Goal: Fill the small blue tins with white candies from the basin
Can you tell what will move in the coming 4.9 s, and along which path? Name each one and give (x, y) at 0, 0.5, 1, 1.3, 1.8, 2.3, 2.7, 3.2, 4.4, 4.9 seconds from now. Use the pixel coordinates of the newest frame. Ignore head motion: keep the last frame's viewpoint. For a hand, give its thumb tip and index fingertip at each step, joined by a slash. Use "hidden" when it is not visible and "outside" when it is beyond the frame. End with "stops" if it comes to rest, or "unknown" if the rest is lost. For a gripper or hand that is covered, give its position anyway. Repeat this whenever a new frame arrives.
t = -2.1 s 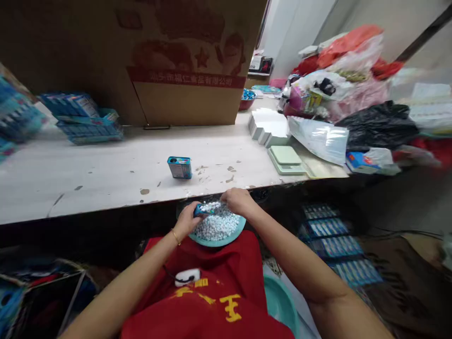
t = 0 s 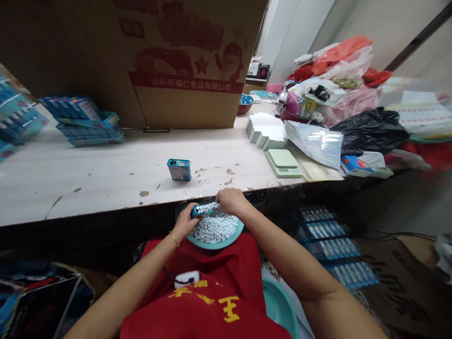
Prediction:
narrow metal scoop: (210, 206) (214, 208) (220, 218) (219, 216) (222, 205) (213, 208) (211, 207) (216, 216) (208, 210) (223, 206)
right hand: (221, 200)/(218, 198) (222, 201)/(219, 200) (229, 219)/(224, 219) (228, 218)/(222, 215) (237, 206)/(229, 205) (230, 206)/(222, 207) (224, 200)/(221, 199) (223, 218)/(218, 218) (221, 204)/(219, 203) (241, 205)/(233, 206)

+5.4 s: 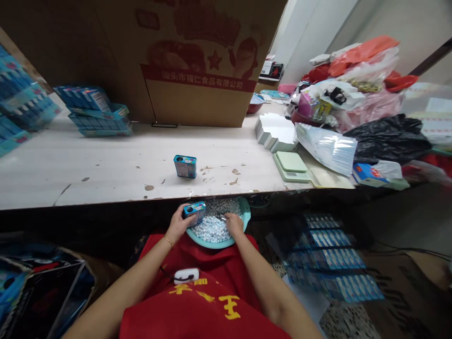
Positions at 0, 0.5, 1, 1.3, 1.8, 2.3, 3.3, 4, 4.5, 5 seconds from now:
small blue tin: (195, 213) (196, 211) (197, 212) (197, 211) (197, 213) (192, 211) (193, 165) stops
small blue tin: hidden hidden hidden hidden hidden hidden hidden hidden (103, 259) (202, 220)
narrow metal scoop: (221, 218) (216, 210) (210, 208) (222, 205) (217, 206) (201, 207) (238, 210) (227, 221) (221, 229) (220, 217)
left hand: (194, 216)/(191, 206) (198, 217)/(198, 206) (200, 218)/(199, 207) (198, 218)/(195, 207) (196, 219)/(192, 208) (196, 218)/(192, 207) (199, 172)/(191, 154) outside (100, 259)/(107, 241) (206, 215)/(204, 211)
right hand: (228, 219)/(222, 218) (231, 210)/(225, 210) (224, 205)/(221, 208) (241, 206)/(234, 206) (231, 205)/(228, 207) (217, 208)/(214, 208) (253, 218)/(246, 212) unknown

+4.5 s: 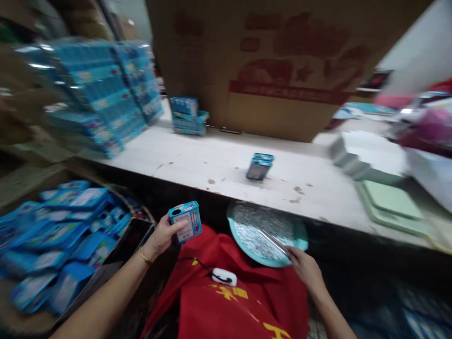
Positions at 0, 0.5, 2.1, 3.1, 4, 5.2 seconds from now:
small blue tin: (186, 222) (256, 225) (261, 217) (250, 213) (259, 215) (250, 213)
narrow metal scoop: (274, 242) (272, 230) (281, 217) (275, 227) (280, 215) (279, 221)
left hand: (186, 222)/(188, 210) (262, 222)/(258, 217) (261, 225)/(267, 212) (254, 218)/(250, 206) (258, 223)/(263, 210) (252, 218)/(251, 207)
right hand: (291, 253)/(284, 250) (283, 236)/(276, 233) (292, 213)/(288, 211) (290, 234)/(280, 229) (294, 216)/(287, 212) (298, 231)/(286, 225)

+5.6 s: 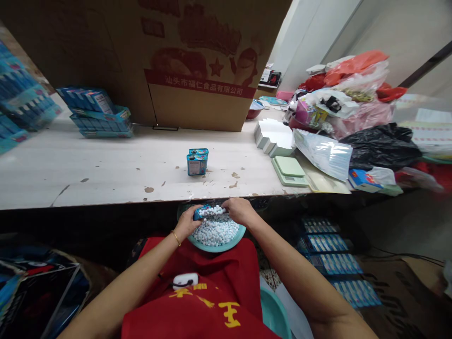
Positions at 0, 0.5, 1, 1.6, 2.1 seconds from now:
narrow metal scoop: (214, 211) (226, 210) (221, 221) (216, 209) (212, 211)
right hand: (229, 209)/(223, 210) (244, 210)/(237, 212) (227, 220)/(222, 219) (230, 212)/(224, 210) (227, 208)/(223, 210)

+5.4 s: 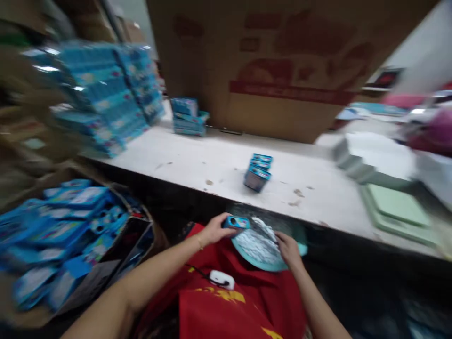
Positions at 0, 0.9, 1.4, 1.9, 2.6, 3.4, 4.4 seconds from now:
small blue tin: (237, 223) (255, 221) (250, 219) (256, 223) (254, 219) (255, 225) (252, 217)
narrow metal scoop: hidden (274, 224) (295, 240) (269, 233) (272, 222) (269, 235) (270, 219)
left hand: (237, 232)/(236, 222) (256, 228)/(261, 218) (250, 218)/(249, 210) (256, 219)/(254, 215) (257, 225)/(259, 215) (256, 218)/(253, 216) (255, 224)/(258, 213)

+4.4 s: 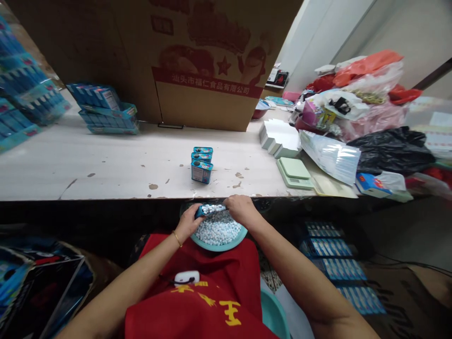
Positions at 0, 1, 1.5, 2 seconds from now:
narrow metal scoop: (215, 208) (228, 207) (220, 219) (223, 210)
right hand: (231, 205)/(227, 208) (243, 207)/(240, 210) (225, 220)/(221, 220) (235, 212)/(229, 211)

